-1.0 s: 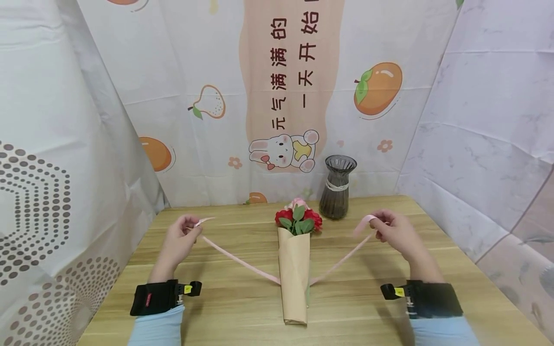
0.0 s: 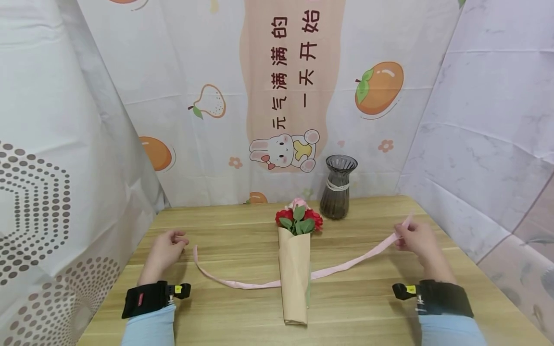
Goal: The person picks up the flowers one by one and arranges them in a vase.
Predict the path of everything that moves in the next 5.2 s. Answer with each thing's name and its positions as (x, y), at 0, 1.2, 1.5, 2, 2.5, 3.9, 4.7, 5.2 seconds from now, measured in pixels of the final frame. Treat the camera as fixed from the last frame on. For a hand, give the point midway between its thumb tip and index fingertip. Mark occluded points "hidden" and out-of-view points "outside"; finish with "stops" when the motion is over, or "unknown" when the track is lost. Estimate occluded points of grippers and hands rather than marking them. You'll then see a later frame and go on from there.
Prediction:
pink ribbon: (319, 274) (365, 262) stops
left hand: (185, 239) (199, 232) (209, 228) (227, 229) (244, 233) (279, 254) (285, 261) (286, 261)
right hand: (402, 232) (399, 220) (380, 218) (354, 223) (337, 231) (315, 260) (306, 266) (306, 264)

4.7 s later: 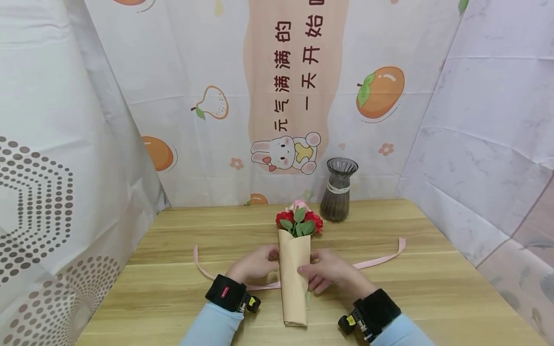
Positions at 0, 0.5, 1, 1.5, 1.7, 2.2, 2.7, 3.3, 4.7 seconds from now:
tan and green wrapping paper: (294, 279) (294, 279) (294, 279) (293, 279) (292, 280) (291, 280) (292, 280) (287, 281) (281, 281)
left hand: (285, 262) (286, 262) (285, 257) (284, 251) (284, 254) (276, 261) (278, 255) (277, 250) (248, 265)

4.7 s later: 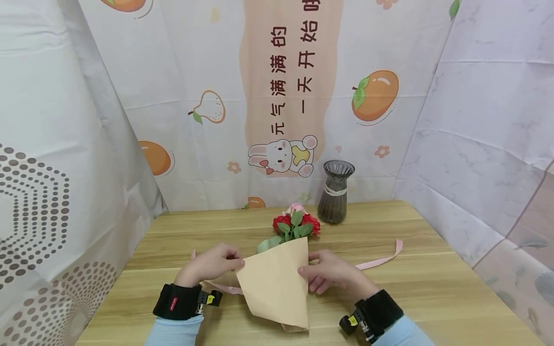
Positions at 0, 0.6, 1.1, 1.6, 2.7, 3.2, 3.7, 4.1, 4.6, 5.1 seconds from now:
tan and green wrapping paper: (279, 284) (279, 284) (284, 284) (288, 284) (293, 284) (293, 284) (293, 287) (301, 287) (311, 288) (311, 290)
left hand: (246, 268) (247, 264) (257, 254) (266, 254) (292, 262) (289, 263) stops
right hand: (306, 267) (314, 260) (317, 245) (310, 245) (304, 247) (311, 245) (327, 240) (348, 239) (367, 252) (376, 276)

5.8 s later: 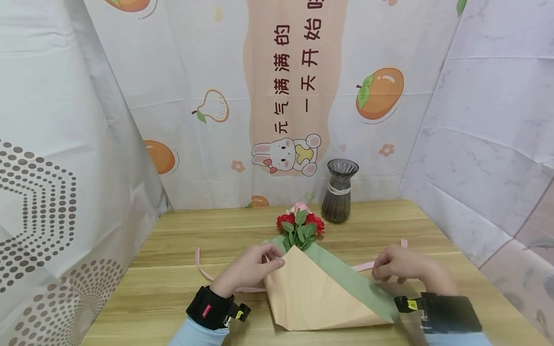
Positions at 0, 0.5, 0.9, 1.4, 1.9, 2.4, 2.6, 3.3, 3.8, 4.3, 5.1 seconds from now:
left hand: (288, 263) (282, 248) (272, 235) (264, 232) (264, 241) (263, 250) (262, 253) (265, 256) (267, 253) (268, 250) (269, 249)
right hand: (383, 279) (376, 240) (367, 225) (346, 230) (323, 243) (302, 262) (297, 268) (291, 286) stops

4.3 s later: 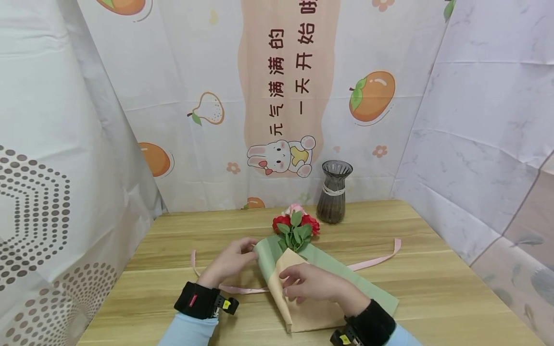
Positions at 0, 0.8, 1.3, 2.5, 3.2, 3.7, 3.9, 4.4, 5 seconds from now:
tan and green wrapping paper: (310, 296) (310, 296) (308, 296) (294, 300) stops
left hand: (264, 251) (265, 250) (267, 247) (249, 261) (231, 287) (232, 287) (234, 280) (239, 261) (249, 249)
right hand: (286, 289) (285, 289) (285, 289) (281, 288) (269, 302) (272, 296) (275, 289) (293, 264) (317, 246)

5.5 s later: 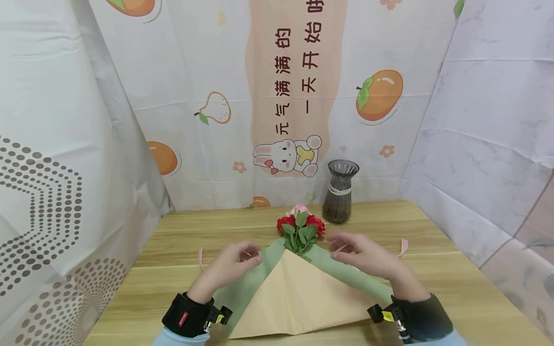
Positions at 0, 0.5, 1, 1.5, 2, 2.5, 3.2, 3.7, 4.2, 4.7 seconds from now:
left hand: (266, 258) (269, 266) (266, 274) (263, 277) (266, 281) (271, 281) (275, 291) (274, 303) (272, 313) (273, 321)
right hand: (334, 251) (342, 269) (349, 280) (349, 284) (348, 286) (345, 282) (344, 284) (344, 297) (339, 307) (339, 314)

